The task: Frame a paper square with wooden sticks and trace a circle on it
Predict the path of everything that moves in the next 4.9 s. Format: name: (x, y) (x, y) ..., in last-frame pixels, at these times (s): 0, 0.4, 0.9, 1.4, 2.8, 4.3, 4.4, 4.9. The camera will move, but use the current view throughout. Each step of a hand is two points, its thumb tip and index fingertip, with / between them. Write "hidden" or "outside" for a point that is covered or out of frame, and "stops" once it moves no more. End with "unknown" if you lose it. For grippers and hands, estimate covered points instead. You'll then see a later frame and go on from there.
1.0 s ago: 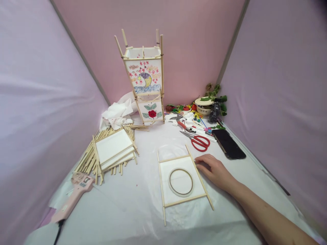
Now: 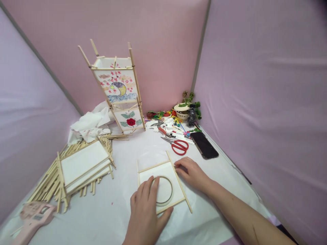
white pen: hidden hidden hidden hidden (188, 161) (183, 171) (183, 171) (182, 190)
left hand: (163, 204)/(160, 180) (162, 199)/(157, 180) (161, 199)/(156, 179) (161, 199)/(157, 180) (150, 200)/(155, 185) (161, 201)/(161, 174) (161, 202)/(161, 174) (153, 203)/(156, 192)
right hand: (177, 169)/(174, 167) (177, 169)/(174, 167) (180, 165)/(177, 162) (184, 133)/(181, 135) (178, 166)/(175, 167) (170, 177)/(169, 181) (171, 177)/(169, 180) (171, 179)/(166, 173)

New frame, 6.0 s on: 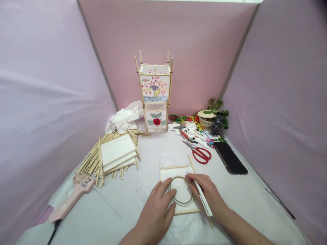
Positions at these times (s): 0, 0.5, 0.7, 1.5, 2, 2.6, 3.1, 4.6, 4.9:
white pen: (201, 195) (201, 194) (201, 194) (206, 191) (211, 184) (208, 180) stops
left hand: (171, 203)/(178, 193) (172, 202)/(178, 193) (171, 202)/(179, 194) (172, 202)/(179, 194) (181, 206)/(176, 177) (189, 203)/(178, 172) (184, 204)/(183, 171) (184, 207)/(183, 173) (185, 208)/(184, 174)
right hand: (190, 184)/(186, 178) (191, 184)/(186, 178) (191, 184)/(186, 178) (194, 180)/(188, 172) (199, 177)/(196, 176) (197, 175)/(195, 177) (199, 176)/(196, 176) stops

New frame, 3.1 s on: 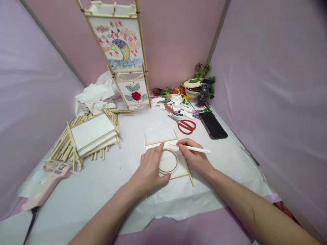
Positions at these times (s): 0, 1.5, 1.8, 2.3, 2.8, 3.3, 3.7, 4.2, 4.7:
white pen: (190, 148) (189, 149) (189, 149) (189, 149) (189, 149) (190, 151) (188, 153) (183, 160) (192, 174)
right hand: (180, 145)/(177, 146) (179, 147)/(177, 148) (179, 148)/(176, 148) (179, 148)/(176, 148) (179, 150)/(176, 147) (179, 152)/(178, 150) (176, 154)/(177, 157) (172, 162)/(173, 167) (181, 171)/(180, 175)

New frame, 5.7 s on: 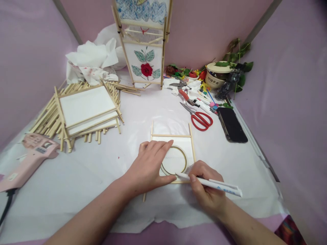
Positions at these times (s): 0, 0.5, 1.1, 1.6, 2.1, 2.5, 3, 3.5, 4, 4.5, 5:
white pen: (207, 182) (206, 182) (204, 179) (206, 176) (206, 169) (206, 162) (207, 159) (206, 155) (205, 148) stops
right hand: (192, 176)/(193, 184) (192, 175)/(193, 184) (191, 174)/(192, 183) (193, 171)/(194, 180) (194, 166)/(196, 175) (196, 162)/(197, 170) (197, 159)/(199, 167) (197, 154)/(199, 163) (197, 149)/(199, 156) (196, 146)/(198, 153) (196, 145)/(198, 154)

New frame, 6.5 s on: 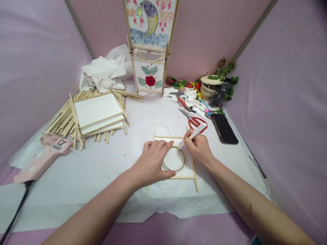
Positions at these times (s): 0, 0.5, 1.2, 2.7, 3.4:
white pen: (192, 136) (188, 132) (182, 129) (172, 129) (172, 133)
left hand: (173, 173)/(175, 144) (173, 172)/(175, 143) (173, 171)/(174, 136) (175, 174)/(166, 132) (175, 174)/(166, 132)
right hand: (186, 138)/(187, 143) (183, 135)/(184, 139) (177, 133)/(178, 137) (168, 134)/(167, 138) (167, 138)/(168, 142)

